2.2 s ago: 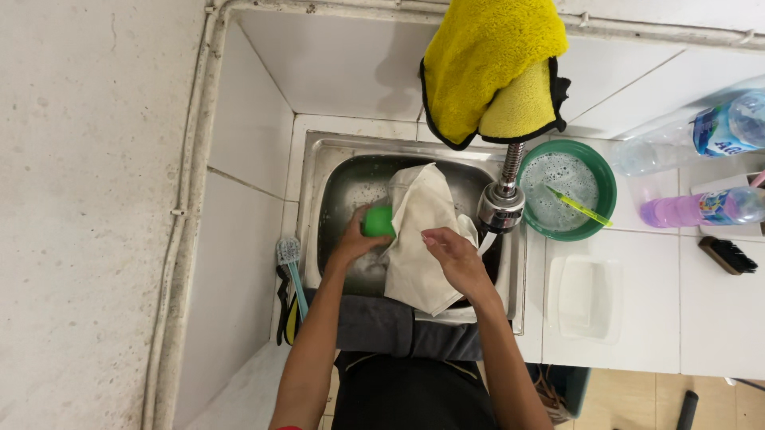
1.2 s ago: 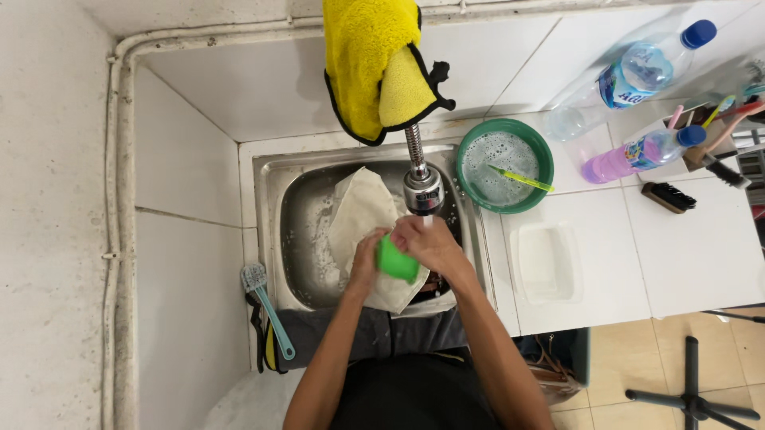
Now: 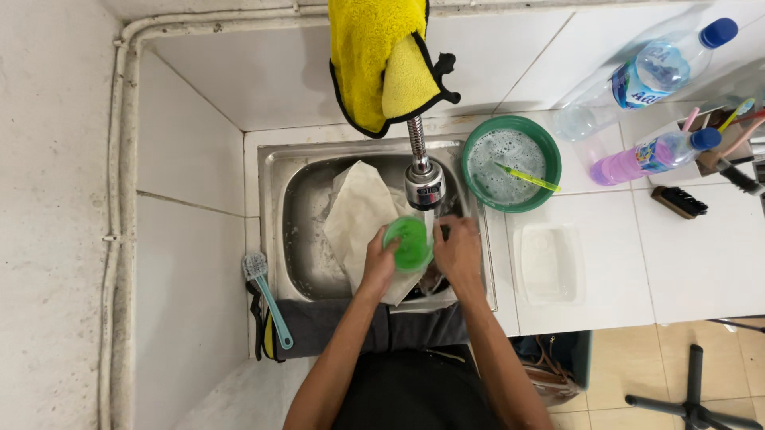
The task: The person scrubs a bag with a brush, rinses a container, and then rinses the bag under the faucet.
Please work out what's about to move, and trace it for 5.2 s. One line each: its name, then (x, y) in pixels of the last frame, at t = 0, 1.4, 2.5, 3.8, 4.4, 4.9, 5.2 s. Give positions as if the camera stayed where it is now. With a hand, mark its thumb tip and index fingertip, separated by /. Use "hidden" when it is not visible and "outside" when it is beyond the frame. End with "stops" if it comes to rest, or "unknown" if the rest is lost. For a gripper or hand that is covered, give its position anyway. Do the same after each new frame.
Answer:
green plastic cup: (408, 242) (622, 217) (618, 229) stops
red bag with white lining and brown handles: (371, 233) (377, 251) (365, 244) (375, 212) (368, 219) (381, 213) (373, 212)
chrome flexible faucet: (424, 185) (424, 185) (424, 185) (431, 181) (409, 186) stops
left hand: (403, 242)/(402, 226) (413, 284)/(408, 243) (396, 248)/(390, 259) (380, 198)/(362, 199) (375, 217)/(364, 205) (316, 202)/(319, 233) (363, 218)/(369, 244)
right hand: (440, 225)/(441, 235) (575, 244)/(632, 239) (371, 235)/(368, 231) (420, 223)/(449, 158) (372, 258)/(388, 218) (449, 198)/(468, 175) (360, 227)/(354, 199)

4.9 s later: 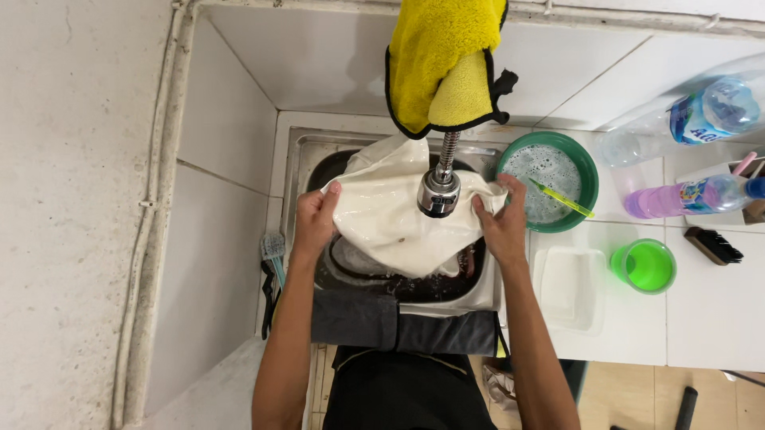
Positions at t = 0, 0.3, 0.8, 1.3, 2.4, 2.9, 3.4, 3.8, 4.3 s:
red bag with white lining and brown handles: (406, 215) (396, 213) (404, 234) (408, 238) (434, 250) (444, 252) (408, 243) (423, 247) (426, 250)
left hand: (338, 191)/(337, 223) (382, 214)/(385, 241) (382, 221)/(350, 212) (361, 218)/(362, 217) (404, 230)/(404, 212) (404, 232)/(393, 216) (358, 193)/(353, 215) (412, 278)/(382, 285) (338, 220)/(386, 233)
right hand: (473, 206)/(496, 186) (380, 223)/(376, 194) (386, 240)/(395, 242) (447, 227)/(481, 200) (476, 296)/(489, 290) (418, 267)/(426, 267) (440, 230)/(440, 225) (406, 280)/(412, 257) (410, 287)/(419, 284)

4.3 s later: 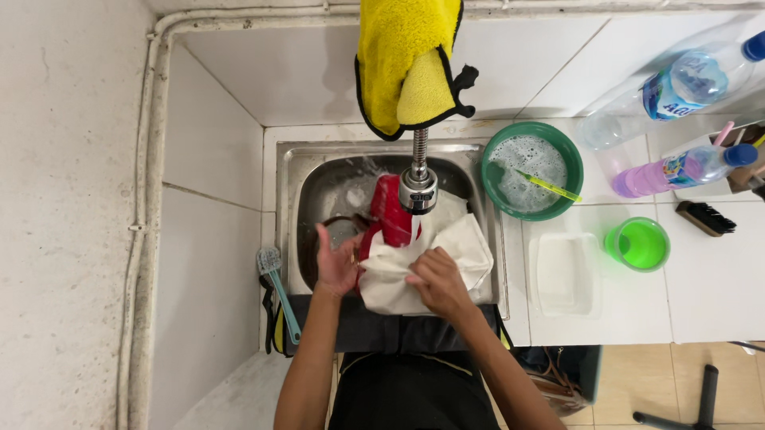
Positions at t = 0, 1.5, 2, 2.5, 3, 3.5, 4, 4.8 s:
red bag with white lining and brown handles: (416, 248) (400, 245) (405, 247) (399, 246) (407, 249) (409, 240) (414, 243) (410, 248)
left hand: (327, 228)/(377, 236) (365, 286)/(349, 313) (403, 238)/(398, 243) (385, 276)/(379, 286) (376, 251)/(370, 267) (410, 249)/(407, 241) (404, 206)/(409, 218) (410, 210)/(411, 224)
right hand: (404, 286)/(413, 283) (409, 245)/(410, 249) (418, 231)/(422, 244) (376, 266)/(381, 261) (419, 232)/(424, 233) (404, 246)/(406, 240) (391, 258)/(394, 240) (410, 222)/(411, 242)

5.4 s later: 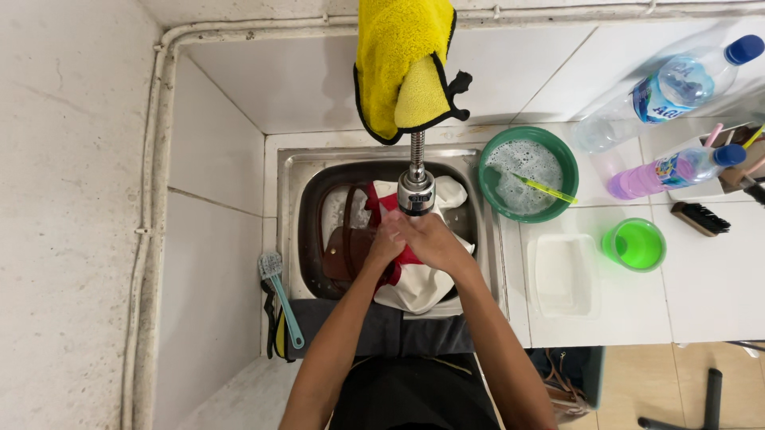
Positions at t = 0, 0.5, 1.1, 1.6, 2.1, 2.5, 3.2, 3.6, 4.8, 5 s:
red bag with white lining and brown handles: (409, 246) (412, 249) (400, 240) (404, 253) (400, 263) (405, 252) (370, 235) (370, 226) (403, 227) (410, 218)
left hand: (424, 223)/(424, 217) (423, 215)/(425, 207) (391, 231)/(387, 227) (371, 271)/(377, 306) (380, 271)/(362, 250) (381, 251)/(375, 265) (323, 231)/(297, 224) (334, 231)/(337, 239) (344, 235)/(350, 238) (359, 223)/(366, 245)
right hand: (402, 230)/(401, 248) (398, 223)/(399, 241) (416, 213)/(415, 193) (409, 254)/(424, 244) (424, 234)/(427, 231) (416, 252)/(425, 235) (421, 251)/(437, 268) (422, 256)/(432, 240) (431, 218)/(436, 225) (460, 205)/(479, 188)

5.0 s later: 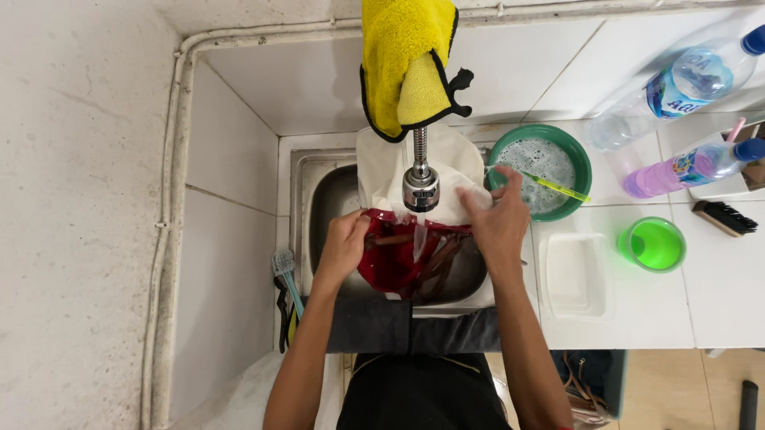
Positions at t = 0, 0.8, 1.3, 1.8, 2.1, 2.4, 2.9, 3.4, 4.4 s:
red bag with white lining and brown handles: (416, 219) (376, 245) (374, 238) (378, 243) (369, 245) (368, 250) (389, 259) (394, 251) (410, 270)
left hand: (366, 224)/(373, 245) (333, 224)/(336, 234) (405, 276)/(398, 261) (426, 322)/(414, 314) (327, 280)/(330, 281) (258, 291)/(267, 288) (390, 267)/(350, 245) (355, 253)/(344, 265) (391, 285)/(375, 283)
right hand: (466, 205)/(485, 188) (410, 281)/(425, 242) (408, 270)/(417, 277) (457, 231)/(463, 224) (433, 255)/(437, 243) (365, 283)/(378, 292) (425, 316)/(426, 296) (433, 256)/(445, 256) (412, 251)/(416, 254)

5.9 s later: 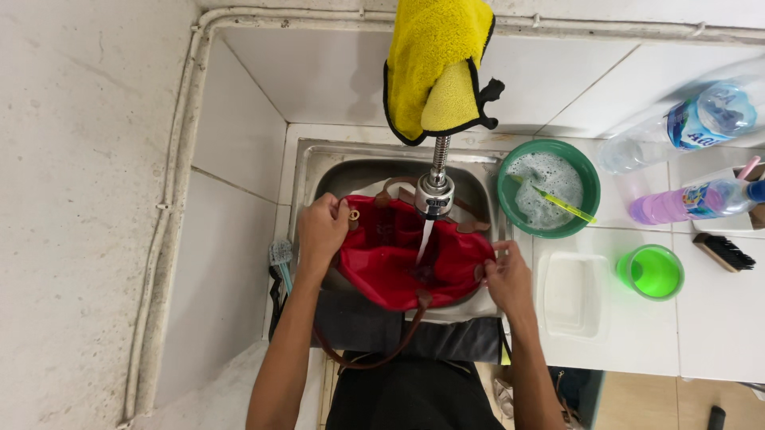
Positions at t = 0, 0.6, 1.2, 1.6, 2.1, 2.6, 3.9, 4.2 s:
red bag with white lining and brown handles: (412, 251) (406, 251) (418, 264) (426, 267) (421, 263) (420, 260) stops
left hand: (348, 210)/(342, 221) (347, 236)/(340, 234) (430, 320)/(410, 328) (387, 287)/(394, 241) (399, 313)/(385, 227) (399, 308)/(395, 235) (367, 252)/(339, 233) (364, 254)/(344, 240)
right hand: (488, 271)/(490, 257) (490, 254)/(493, 245) (453, 292)/(476, 261) (480, 312)/(481, 248) (482, 313)/(482, 245) (404, 257)/(399, 258) (464, 254)/(491, 267) (483, 249)/(506, 237)

